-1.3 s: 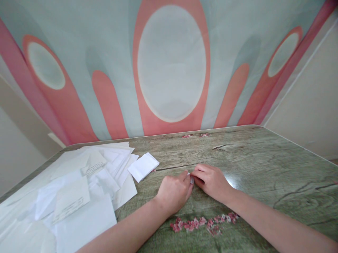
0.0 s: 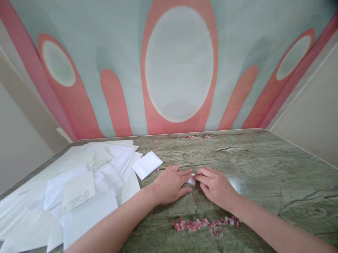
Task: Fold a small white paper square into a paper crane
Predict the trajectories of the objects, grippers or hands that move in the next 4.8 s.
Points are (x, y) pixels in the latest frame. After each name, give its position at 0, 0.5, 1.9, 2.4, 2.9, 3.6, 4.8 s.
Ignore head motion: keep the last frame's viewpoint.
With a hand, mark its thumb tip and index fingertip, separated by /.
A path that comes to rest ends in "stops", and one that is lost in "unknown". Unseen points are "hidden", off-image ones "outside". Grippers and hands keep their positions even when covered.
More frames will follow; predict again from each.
left hand: (192, 190)/(194, 178) (189, 186)/(194, 176) (189, 181)/(194, 176) (189, 181)/(195, 175) (190, 183)/(196, 177) (189, 182)/(195, 171) (184, 172)/(186, 174)
right hand: (202, 180)/(194, 182) (200, 181)/(192, 183) (196, 185)/(191, 183) (195, 184)/(190, 181) (195, 183)/(190, 179) (195, 180)/(188, 176) (191, 176)/(189, 178)

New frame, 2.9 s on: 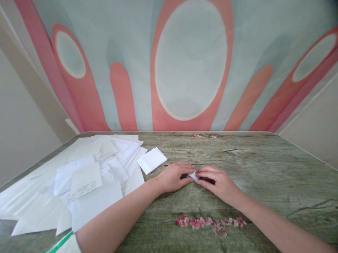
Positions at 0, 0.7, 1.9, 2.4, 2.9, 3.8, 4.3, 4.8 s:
left hand: (194, 181)/(200, 175) (194, 180)/(200, 170) (189, 170)/(190, 172) (191, 171)/(193, 171) (192, 172)/(195, 171) (194, 174)/(195, 172) stops
right hand: (199, 181)/(195, 177) (199, 178)/(192, 174) (196, 174)/(193, 176) (195, 173)/(193, 175) (196, 172)/(194, 172) (198, 176)/(194, 173) (199, 177)/(193, 173) (200, 178)/(192, 172)

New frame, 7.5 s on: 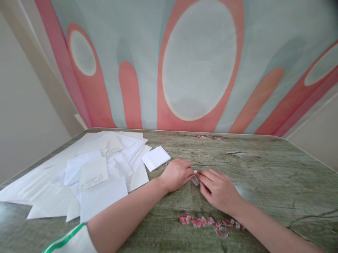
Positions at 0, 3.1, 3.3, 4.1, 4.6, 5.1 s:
small folded white paper square: (195, 179) (198, 182) (197, 182) (199, 175) (205, 181) (200, 175)
left hand: (196, 177)/(190, 176) (201, 187)/(195, 174) (199, 187)/(194, 176) (201, 180)/(197, 166) (204, 184)/(205, 167) (199, 166)/(198, 162)

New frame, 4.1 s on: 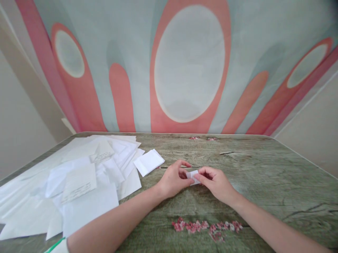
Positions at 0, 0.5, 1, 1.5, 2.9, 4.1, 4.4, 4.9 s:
small folded white paper square: (193, 178) (198, 184) (195, 178) (192, 179) (194, 180) (193, 179) stops
left hand: (196, 183)/(191, 169) (198, 188)/(199, 169) (193, 169)/(192, 165) (188, 178)/(191, 167) (194, 187)/(198, 183) (194, 187)/(197, 179) (194, 188)/(199, 175) (189, 181)/(197, 171)
right hand: (195, 175)/(197, 180) (202, 185)/(193, 172) (196, 179)/(193, 170) (192, 179)/(191, 173) (200, 184)/(193, 171) (198, 181)/(193, 174) stops

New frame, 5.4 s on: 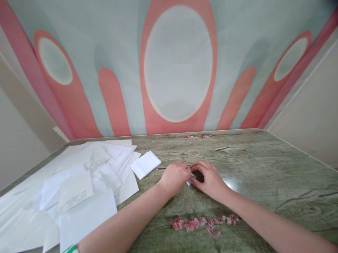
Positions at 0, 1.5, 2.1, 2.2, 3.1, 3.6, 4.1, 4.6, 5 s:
left hand: (187, 175)/(187, 176) (184, 176)/(189, 173) (186, 175)/(189, 173) (187, 175)/(189, 173) (186, 176)/(190, 174) (188, 177)/(191, 175) (191, 181)/(190, 174) (189, 178)/(190, 173) (189, 176)/(191, 174)

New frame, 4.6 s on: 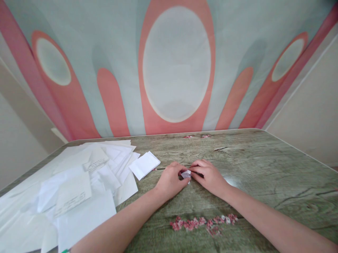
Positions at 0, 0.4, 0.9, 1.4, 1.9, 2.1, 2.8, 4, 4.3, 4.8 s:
left hand: (188, 178)/(190, 174) (188, 177)/(190, 174) (188, 177)/(190, 174) (188, 176)/(190, 176) (189, 176)/(190, 177) (189, 176)/(190, 176) (190, 175)/(191, 173) (194, 197)/(193, 181) (188, 200)/(192, 184) (187, 204)/(190, 190)
right hand: (191, 173)/(187, 173) (192, 174)/(188, 174) (192, 175)/(187, 174) (192, 172)/(190, 174) (191, 173)/(189, 174) (191, 174)/(188, 174) (197, 172)/(194, 173) (198, 177)/(191, 178) (195, 177)/(192, 179) (195, 182)/(192, 184)

